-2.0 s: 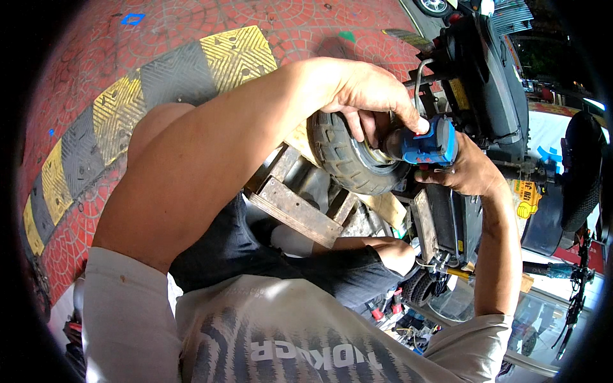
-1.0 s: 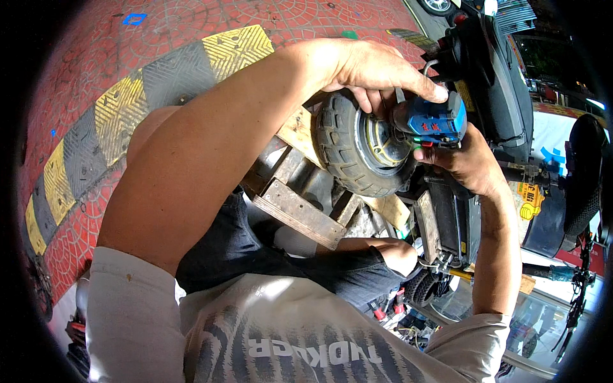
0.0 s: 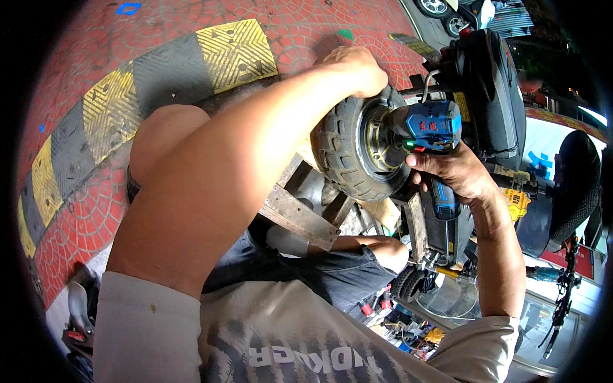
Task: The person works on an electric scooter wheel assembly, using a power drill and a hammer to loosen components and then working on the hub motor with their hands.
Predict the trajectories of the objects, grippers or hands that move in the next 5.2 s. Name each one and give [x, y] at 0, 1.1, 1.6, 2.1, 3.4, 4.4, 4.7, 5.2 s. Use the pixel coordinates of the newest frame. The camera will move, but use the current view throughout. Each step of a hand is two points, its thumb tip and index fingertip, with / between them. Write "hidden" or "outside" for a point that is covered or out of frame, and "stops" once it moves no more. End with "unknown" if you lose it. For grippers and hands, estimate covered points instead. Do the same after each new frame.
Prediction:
blue cordless power drill: [429, 129] [427, 124] [435, 126] [438, 122] [438, 109] stops
scooter wheel with hub motor: [365, 143] [362, 144] [365, 143] [370, 139] [381, 140] [390, 140] stops
left hand: [382, 73]/[354, 67] [383, 93]/[369, 87] [393, 110]/[389, 110] [394, 111]/[388, 109] [413, 98]/[391, 102] [416, 100]/[391, 100] stops
right hand: [407, 161]/[408, 148] [409, 154]/[411, 145] [416, 156]/[423, 145] [421, 155]/[423, 136] [430, 138]/[429, 123] [428, 142]/[426, 118] [428, 139]/[426, 116] [429, 137]/[431, 119]

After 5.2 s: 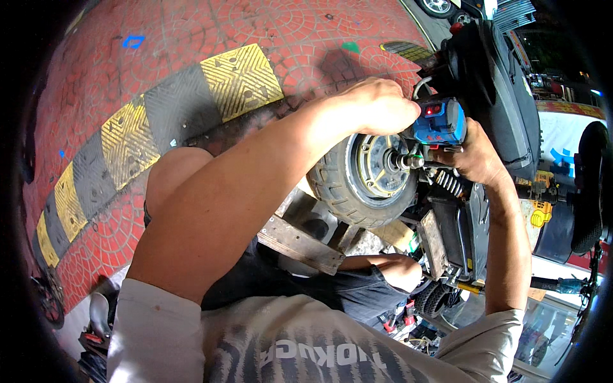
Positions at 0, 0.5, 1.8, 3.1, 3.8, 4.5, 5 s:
blue cordless power drill: [439, 124] [435, 123] [445, 147] [431, 133] [425, 134] [431, 147] [429, 140]
left hand: [412, 112]/[386, 121] [409, 106]/[383, 115] [413, 119]/[392, 114] [398, 111]/[385, 113] [387, 115]/[384, 108] [408, 125]/[391, 115] [402, 121]/[385, 116]
right hand: [433, 154]/[434, 134] [432, 156]/[437, 140] [432, 174]/[434, 172] [426, 175]/[429, 168] [421, 177]/[429, 173] [425, 181]/[426, 163] [426, 172]/[432, 163]

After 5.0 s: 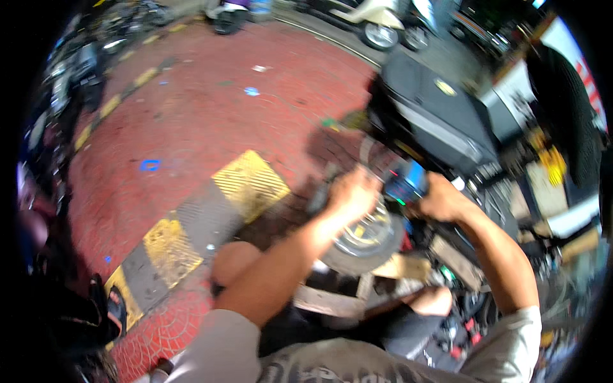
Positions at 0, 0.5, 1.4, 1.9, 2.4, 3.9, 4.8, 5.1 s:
blue cordless power drill: [407, 185] [412, 183] [438, 180] [438, 214] [427, 217] [419, 208] stops
left hand: [379, 180]/[366, 181] [378, 179]/[368, 177] [390, 180]/[379, 178] [382, 181]/[369, 179] [382, 186]/[367, 187] [384, 186]/[368, 190] [383, 184]/[371, 189] [381, 185]/[373, 182]
right hand: [413, 212]/[418, 201] [414, 213]/[422, 208] [449, 205]/[444, 200] [436, 241]/[442, 228] [425, 245]/[430, 237] [432, 229]/[440, 219] [434, 230]/[437, 220] [430, 233]/[440, 216]

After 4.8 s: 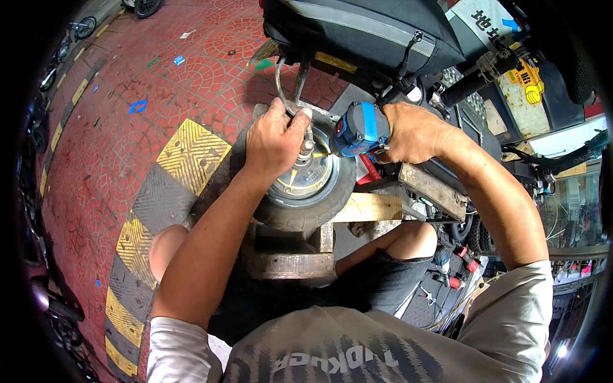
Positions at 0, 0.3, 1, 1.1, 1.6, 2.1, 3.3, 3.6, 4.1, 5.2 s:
blue cordless power drill: [361, 131] [362, 130] [366, 129] [374, 146] [382, 153] [372, 159] [363, 161] stops
right hand: [387, 154]/[389, 141] [382, 159]/[391, 135] [394, 151]/[399, 131] [405, 151]/[403, 133] [394, 190]/[386, 159] [386, 193]/[376, 167] [391, 173]/[384, 154] [393, 167]/[384, 148] [393, 165]/[383, 149] [387, 171]/[383, 142]

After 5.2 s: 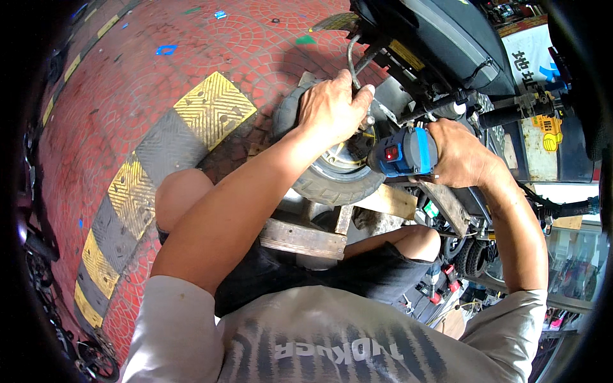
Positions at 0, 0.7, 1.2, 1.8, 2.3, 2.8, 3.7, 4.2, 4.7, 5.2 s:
blue cordless power drill: [405, 154] [409, 152] [444, 124] [384, 144] [379, 154] [366, 142] [383, 131] hidden hidden hidden
scooter wheel with hub motor: [333, 151] [335, 148] [336, 150] [333, 149] [333, 149] [333, 148] [337, 148] [345, 146] [336, 139] [328, 141]
left hand: [372, 90]/[348, 93] [372, 90]/[348, 94] [372, 90]/[348, 93] [373, 89]/[347, 91] [374, 89]/[346, 91] [369, 96]/[347, 95] [370, 95]/[348, 93] [377, 101]/[357, 95] [358, 92]/[339, 94] [353, 96]/[341, 94]
right hand: [424, 167]/[425, 140] [439, 163]/[438, 149] [443, 161]/[443, 136] [398, 178]/[389, 161] [408, 161]/[396, 143] [397, 167]/[401, 155] [403, 162]/[400, 141] [453, 237]/[456, 227] unknown

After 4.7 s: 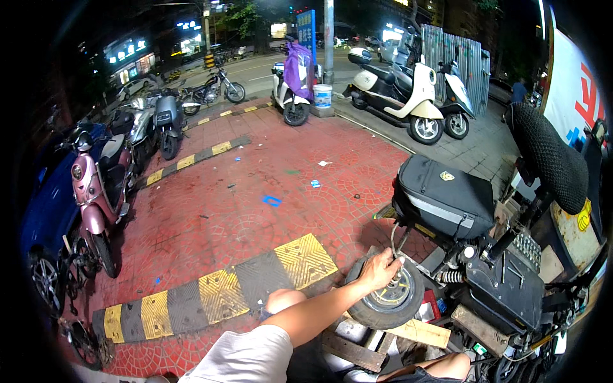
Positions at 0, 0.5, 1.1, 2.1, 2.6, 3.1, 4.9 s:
red-handled hammer: hidden hidden outside hidden hidden [486, 369] [424, 311]
scooter wheel with hub motor: [386, 292] [380, 293] [364, 278] [378, 287] [383, 288] [386, 292] [378, 288]
left hand: [401, 260]/[390, 262] [398, 263]/[391, 262] [376, 237]/[373, 241] [385, 250]/[383, 255] [390, 252]/[385, 252] [392, 262]/[390, 262] [351, 257]/[357, 263]

